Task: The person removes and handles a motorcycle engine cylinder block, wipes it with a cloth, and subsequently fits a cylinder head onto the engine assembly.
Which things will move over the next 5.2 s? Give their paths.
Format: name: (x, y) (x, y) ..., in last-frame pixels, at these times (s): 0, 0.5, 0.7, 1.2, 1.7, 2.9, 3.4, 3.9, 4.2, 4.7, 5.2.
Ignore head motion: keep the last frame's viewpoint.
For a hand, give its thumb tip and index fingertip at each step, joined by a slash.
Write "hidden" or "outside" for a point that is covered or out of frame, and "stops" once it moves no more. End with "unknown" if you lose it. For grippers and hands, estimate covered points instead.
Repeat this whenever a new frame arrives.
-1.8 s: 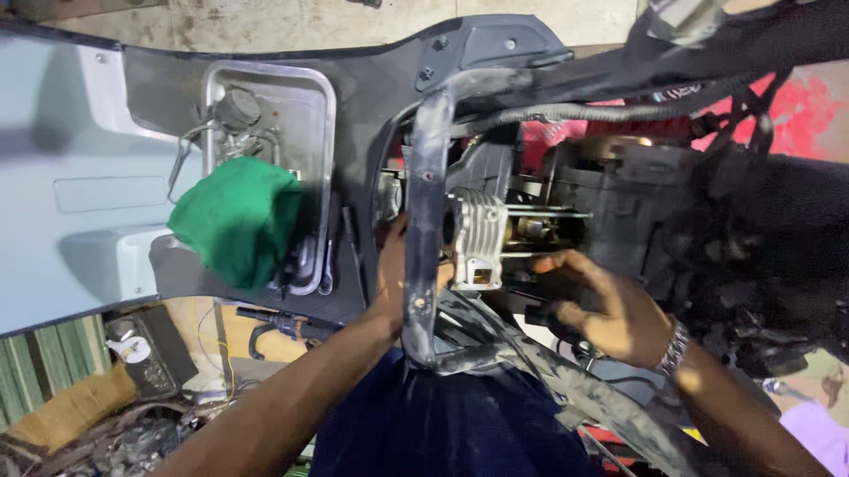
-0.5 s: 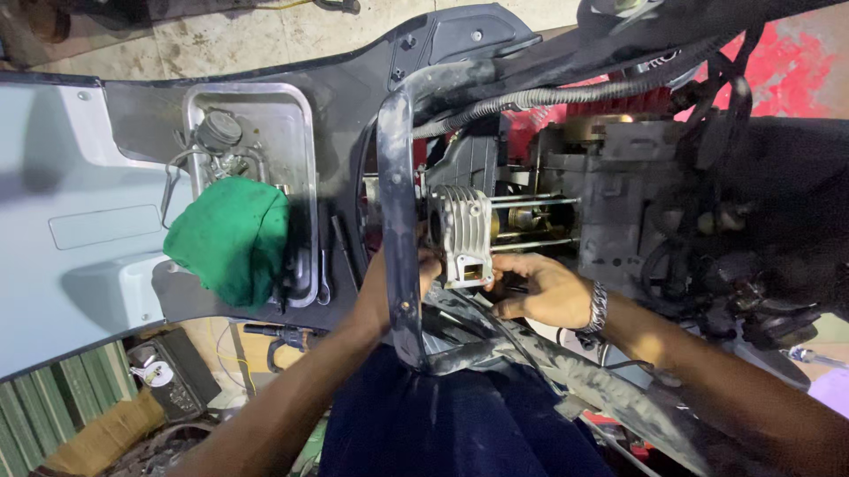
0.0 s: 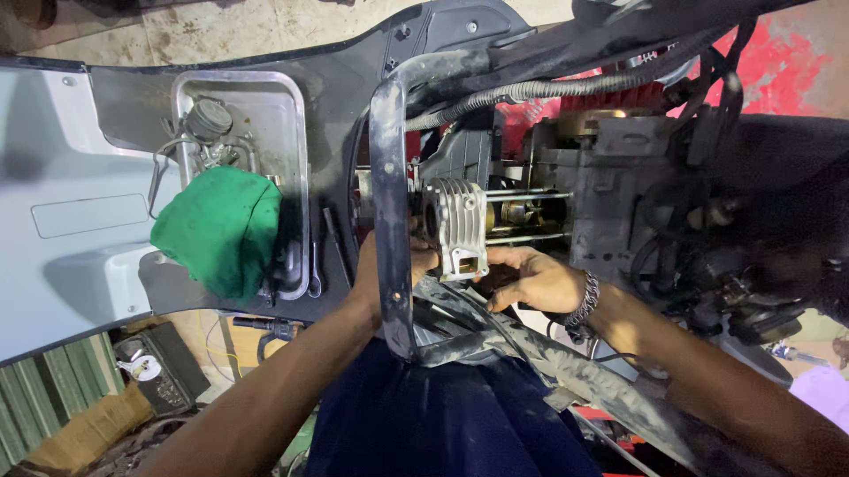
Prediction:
left hand: (439, 261)/(433, 241) (445, 263)/(437, 233) (432, 256)/(414, 220) (438, 257)/(421, 218) (452, 252)/(447, 233) (198, 296)/(196, 287) (147, 341)/(144, 330) (191, 379)/(188, 368) (276, 389)/(277, 377) outside outside
right hand: (496, 308)/(465, 268) (508, 297)/(485, 245) (504, 273)/(493, 246) (494, 272)/(491, 256) (502, 285)/(479, 251) (516, 244)/(493, 228) (566, 231)/(548, 234) (564, 223)/(554, 209) (540, 245)/(540, 224) outside outside

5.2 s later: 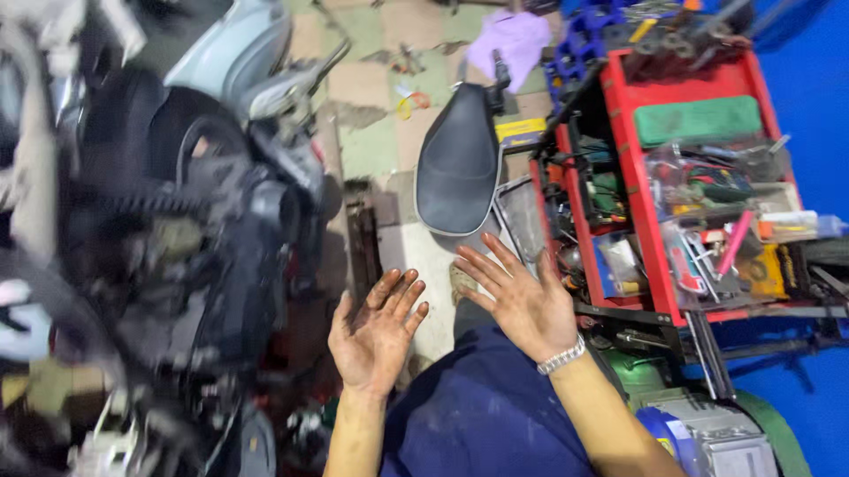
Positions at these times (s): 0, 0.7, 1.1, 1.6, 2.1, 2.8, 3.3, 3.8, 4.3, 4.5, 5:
thin screwdriver: hidden hidden hidden (501, 205) (479, 372) (332, 406) (303, 352) (281, 320) hidden hidden hidden
left hand: (344, 292)/(395, 272) (589, 185)/(594, 172) (585, 207)/(586, 207) (508, 212)/(508, 207) (459, 372)/(458, 366) (325, 437)/(326, 438) (294, 380)/(296, 382) (307, 361)/(309, 356) outside outside outside
right hand: (549, 249)/(481, 237) (590, 278)/(557, 271) (608, 332)/(574, 320) (555, 351)/(526, 344) (579, 383)/(550, 373) (370, 407)/(354, 406) (332, 383)/(323, 387) (325, 378)/(322, 383) (92, 428)/outside outside outside

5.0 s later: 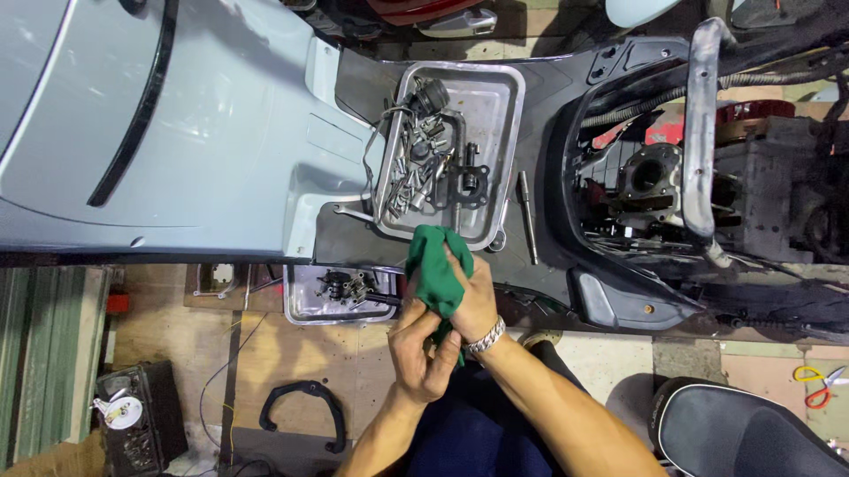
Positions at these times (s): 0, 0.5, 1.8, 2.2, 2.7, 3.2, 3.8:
green cloth: (438, 276) (424, 259) (480, 192) (463, 206) (492, 213) stops
left hand: (452, 342)/(449, 308) (413, 311)/(438, 279) (441, 141)/(461, 158) (456, 154)/(445, 157) (531, 319)/(535, 314) outside/(452, 470) outside
right hand: (444, 251)/(430, 267) (439, 259)/(439, 232) (495, 236)/(491, 226) (491, 284)/(495, 252) (583, 341)/(584, 345) (540, 316)/(545, 318) (548, 334)/(551, 336)

